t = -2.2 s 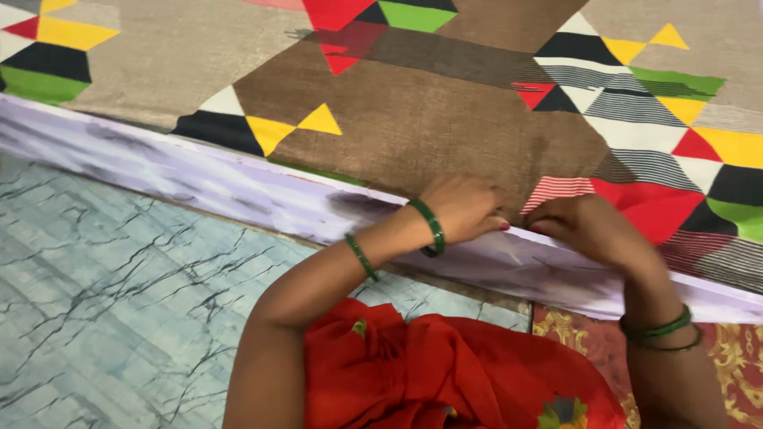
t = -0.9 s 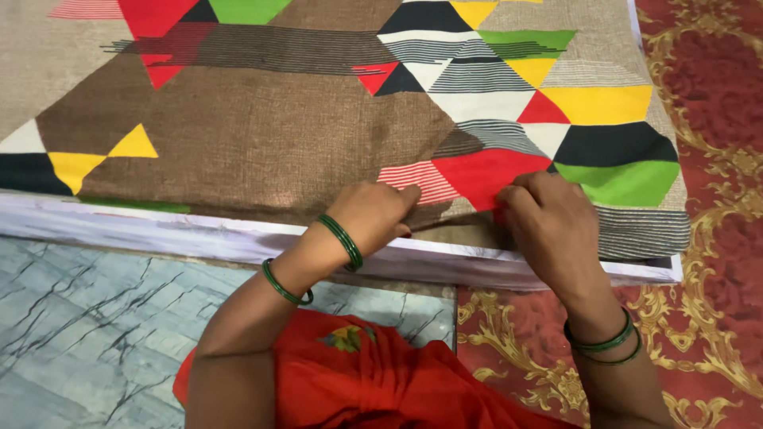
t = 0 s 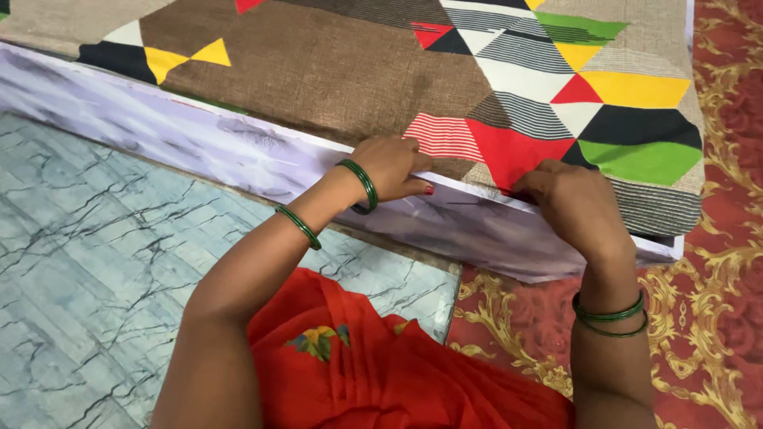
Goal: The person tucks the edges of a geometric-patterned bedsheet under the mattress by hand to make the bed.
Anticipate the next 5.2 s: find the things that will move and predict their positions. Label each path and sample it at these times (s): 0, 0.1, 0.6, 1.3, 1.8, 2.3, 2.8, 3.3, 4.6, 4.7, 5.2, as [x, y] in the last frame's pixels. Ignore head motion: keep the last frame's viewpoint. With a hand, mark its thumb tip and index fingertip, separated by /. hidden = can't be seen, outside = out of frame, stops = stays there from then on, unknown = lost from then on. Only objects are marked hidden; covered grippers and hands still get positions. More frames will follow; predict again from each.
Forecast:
geometric-patterned bedsheet: [387, 77] [389, 80] [413, 66] [401, 83] [400, 72] [386, 69] [395, 58] [416, 46] [593, 64] [596, 73] [594, 63]
left hand: [431, 191]/[423, 170] [430, 194]/[424, 170] [486, 220]/[494, 188] [486, 215]/[502, 191] [491, 213]/[506, 192] [494, 211]/[491, 191] [519, 222]/[517, 193] [555, 235]/[551, 219] [579, 198]/[552, 203] [577, 194]/[551, 199] [573, 186]/[547, 188]
right hand: [526, 189]/[516, 189] [525, 190]/[517, 189] [536, 196]/[525, 196] [604, 204]/[600, 198] [564, 195]/[574, 184] [556, 203]/[562, 208] [556, 207]/[556, 209] [594, 150]/[592, 136] [594, 160]/[594, 151] [592, 159]/[590, 150] [586, 156]/[587, 147]

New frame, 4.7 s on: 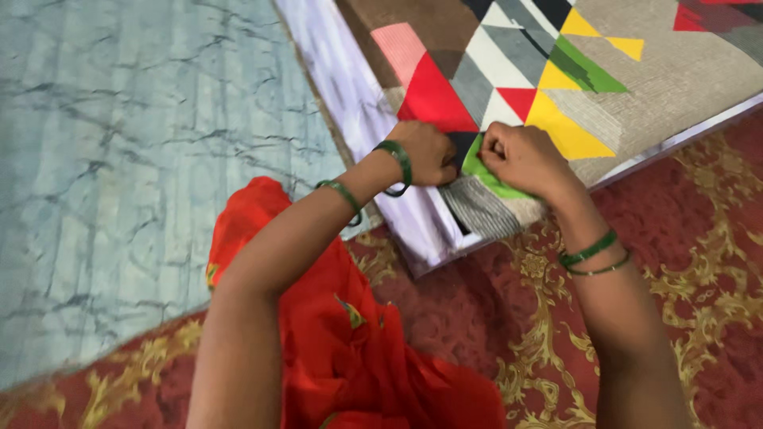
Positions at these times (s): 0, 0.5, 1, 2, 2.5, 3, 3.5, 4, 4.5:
geometric-patterned bedsheet: [531, 77] [533, 67] [512, 84] [486, 102] [514, 104] [559, 78] [579, 78] [585, 66] [584, 79]
left hand: [451, 172]/[436, 167] [457, 167]/[443, 161] [460, 203]/[455, 190] [473, 224]/[467, 205] [487, 231]/[468, 192] [491, 202]/[489, 178] [467, 216]/[480, 209] [468, 210]/[459, 211] [444, 160]/[436, 160]
right hand: [484, 155]/[490, 149] [485, 153]/[493, 149] [500, 220]/[487, 196] [501, 217]/[494, 199] [546, 211]/[538, 179] [529, 183]/[539, 161] [525, 208]/[535, 189] [528, 208]/[537, 199] [517, 215]/[524, 204]

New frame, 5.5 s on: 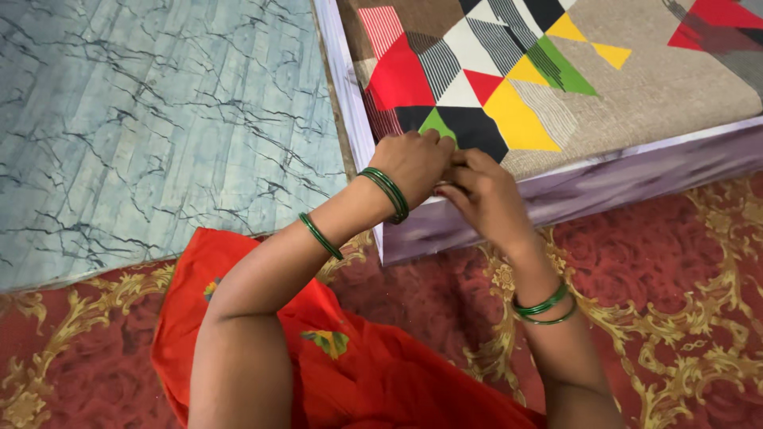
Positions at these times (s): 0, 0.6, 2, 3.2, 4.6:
geometric-patterned bedsheet: [536, 69] [536, 77] [506, 85] [551, 48] [600, 76]
left hand: [443, 170]/[441, 152] [459, 185]/[454, 158] [475, 193]/[476, 184] [478, 201]/[467, 187] [492, 189]/[462, 182]
right hand: [441, 188]/[443, 175] [499, 169]/[508, 148] [491, 160]/[516, 162] [546, 182]/[548, 157] [538, 185]/[558, 169]

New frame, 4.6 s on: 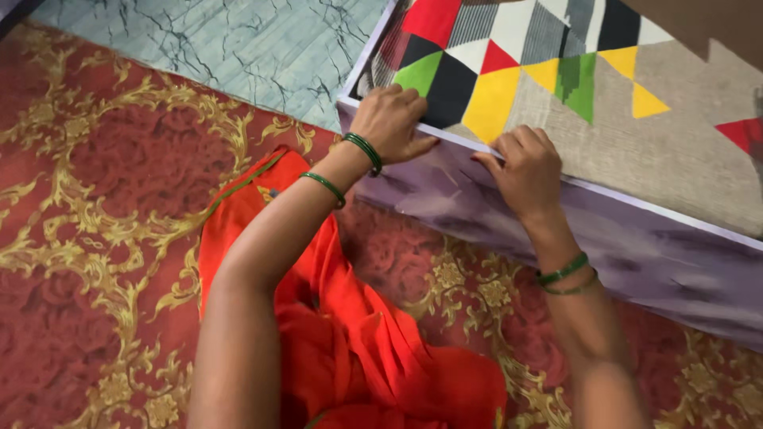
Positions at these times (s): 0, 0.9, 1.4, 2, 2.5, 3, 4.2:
geometric-patterned bedsheet: [578, 83] [621, 106] [604, 86] [614, 90] [618, 73] [670, 79] [716, 86]
left hand: [436, 140]/[415, 117] [438, 144]/[421, 116] [485, 165]/[486, 143] [493, 168]/[485, 144] [494, 169]/[487, 142] [580, 204]/[584, 170] [607, 215]/[616, 188]
right hand: [474, 158]/[498, 154] [475, 158]/[499, 152] [493, 159]/[509, 140] [531, 180]/[554, 166] [550, 189]/[565, 168] [581, 190]/[600, 179] [643, 215]/[658, 195]

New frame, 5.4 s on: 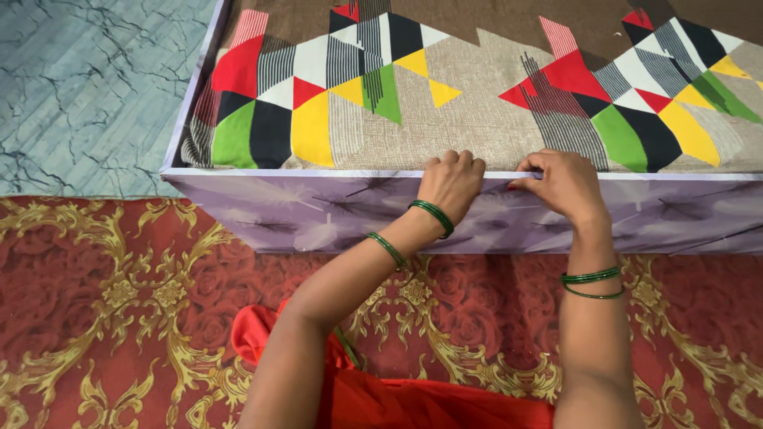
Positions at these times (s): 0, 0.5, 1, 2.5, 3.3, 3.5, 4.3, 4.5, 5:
geometric-patterned bedsheet: [477, 83] [477, 87] [482, 89] [483, 86] [475, 83] [473, 85] [452, 80] [447, 84] [430, 86]
left hand: [472, 178]/[472, 172] [497, 177]/[497, 171] [500, 176]/[501, 171] [519, 184]/[517, 173] [452, 184]/[439, 168] [443, 187]/[437, 171] [384, 184]/[370, 171] [384, 184]/[369, 172] [253, 138]/[226, 122]
right hand: [511, 186]/[523, 174] [516, 184]/[526, 168] [532, 186]/[545, 174] [526, 185]/[533, 168] [460, 190]/[468, 168] [452, 186]/[463, 170] [403, 194]/[413, 170] [391, 189]/[406, 171] [390, 188]/[409, 172]

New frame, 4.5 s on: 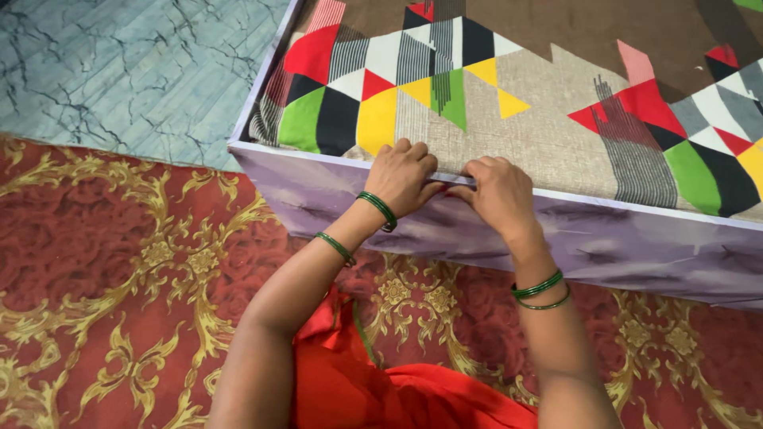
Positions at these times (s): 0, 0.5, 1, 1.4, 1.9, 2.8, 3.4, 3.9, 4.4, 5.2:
geometric-patterned bedsheet: [525, 95] [506, 95] [493, 92] [485, 88] [469, 95] [479, 95] [486, 100] [483, 102] [485, 106] [466, 106]
left hand: [440, 187]/[427, 172] [317, 124]/[295, 105] [282, 114]/[270, 96] [270, 116]/[267, 95] [308, 119]/[302, 114] [337, 162]/[308, 153] [334, 161]/[307, 152] [322, 145]/[299, 142] [309, 130]/[288, 118] [303, 134]/[284, 120]
right hand: [447, 193]/[465, 177] [446, 192]/[468, 178] [379, 184]/[393, 163] [363, 170]/[376, 155] [361, 176]/[365, 159] [355, 178]/[371, 162] [404, 181]/[418, 169] [422, 180]/[437, 175] [428, 182]/[439, 173] [470, 166]/[478, 166]

